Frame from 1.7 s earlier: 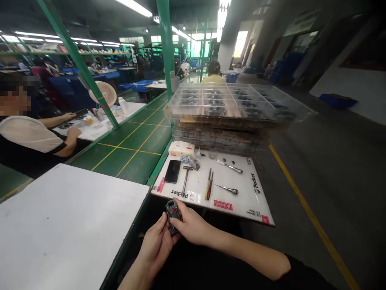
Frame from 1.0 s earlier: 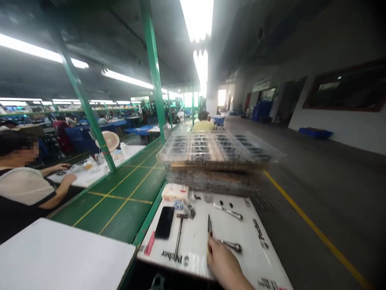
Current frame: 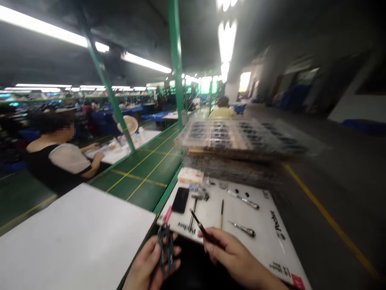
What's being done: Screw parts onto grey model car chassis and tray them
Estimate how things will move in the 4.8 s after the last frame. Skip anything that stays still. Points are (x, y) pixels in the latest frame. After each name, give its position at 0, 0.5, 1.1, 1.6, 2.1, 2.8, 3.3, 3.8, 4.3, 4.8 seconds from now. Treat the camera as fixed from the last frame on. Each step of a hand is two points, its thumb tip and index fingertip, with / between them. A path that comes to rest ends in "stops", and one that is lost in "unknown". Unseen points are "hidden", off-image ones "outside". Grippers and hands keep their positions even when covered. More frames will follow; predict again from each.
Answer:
grey model car body: (166, 251) (159, 259) (163, 262) (165, 268) (164, 268) (164, 265) (163, 269) (162, 272) (162, 276) (163, 281)
red-handled needle file: (201, 226) (179, 248) (181, 258) (181, 263) (180, 263) (180, 262) (178, 268) (177, 271) (178, 278) (181, 284)
right hand: (202, 243)/(196, 240) (197, 253)/(191, 253) (199, 262)/(188, 260) (199, 270)/(189, 268) (201, 268)/(187, 266) (196, 266)/(183, 264) (194, 272)/(182, 269) (193, 276)/(181, 271) (193, 279)/(184, 273) (197, 281)/(188, 276)

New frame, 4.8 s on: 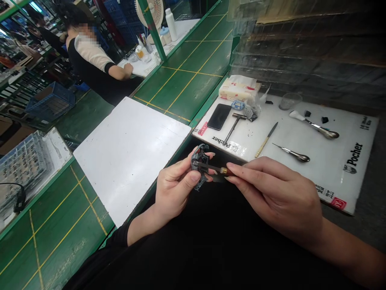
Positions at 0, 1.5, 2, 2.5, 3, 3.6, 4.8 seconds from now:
grey model car body: (201, 166) (202, 163) (200, 162) (201, 163) (201, 162) (200, 159) (172, 159)
red-handled needle file: (224, 171) (225, 168) (223, 166) (223, 168) (223, 167) (222, 164) (204, 164)
left hand: (201, 172)/(205, 154) (201, 171)/(203, 147) (200, 169)/(203, 149) (201, 171)/(201, 148) (200, 169)/(203, 149) (199, 167)/(201, 145) (178, 175)/(169, 146)
right hand: (233, 174)/(226, 168) (233, 171)/(225, 168) (233, 169)/(224, 167) (234, 170)/(222, 168) (233, 169)/(225, 167) (232, 167)/(224, 163) (222, 174)/(205, 163)

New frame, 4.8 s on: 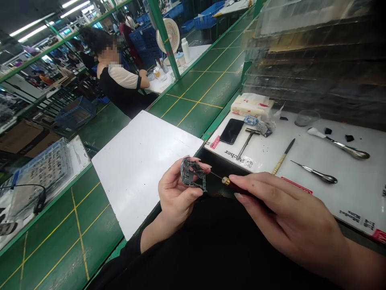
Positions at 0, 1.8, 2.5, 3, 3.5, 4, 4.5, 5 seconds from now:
grey model car body: (193, 175) (196, 186) (197, 186) (194, 190) (195, 193) (195, 191) (196, 191) (190, 174)
red-handled needle file: (226, 181) (223, 190) (226, 188) (221, 194) (221, 195) (221, 194) (222, 194) (233, 184)
left hand: (200, 191)/(190, 162) (207, 202)/(187, 171) (208, 203)/(190, 171) (207, 208)/(185, 173) (207, 210)/(186, 175) (210, 208)/(188, 174) (209, 206)/(189, 173) (194, 183)/(184, 164)
right hand: (243, 194)/(228, 182) (242, 203)/(226, 196) (213, 209)/(213, 191) (243, 210)/(230, 195) (240, 206)/(226, 201) (242, 204)/(226, 200) (240, 204)/(225, 197) (244, 192)/(235, 188)

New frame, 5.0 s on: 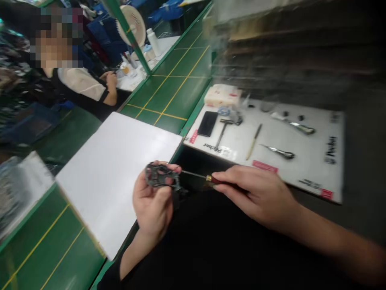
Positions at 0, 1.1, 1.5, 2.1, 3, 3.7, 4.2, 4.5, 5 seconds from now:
grey model car body: (162, 176) (222, 180) (224, 181) (222, 182) (224, 181) (220, 177) stops
red-handled needle file: (209, 178) (265, 142) stops
left hand: (168, 185)/(155, 167) (228, 184)/(217, 173) (230, 187)/(218, 175) (227, 185)/(216, 176) (229, 178)/(219, 174) (226, 174)/(215, 170) (225, 173)/(215, 170) (224, 173)/(214, 169) (228, 178)/(215, 169)
right hand: (221, 184)/(211, 181) (227, 170)/(225, 177) (227, 169)/(233, 182) (226, 168)/(235, 184) (227, 186)/(225, 191) (230, 173)/(224, 174) (224, 177)/(224, 176) (225, 174)/(222, 176) (227, 177)/(228, 182)

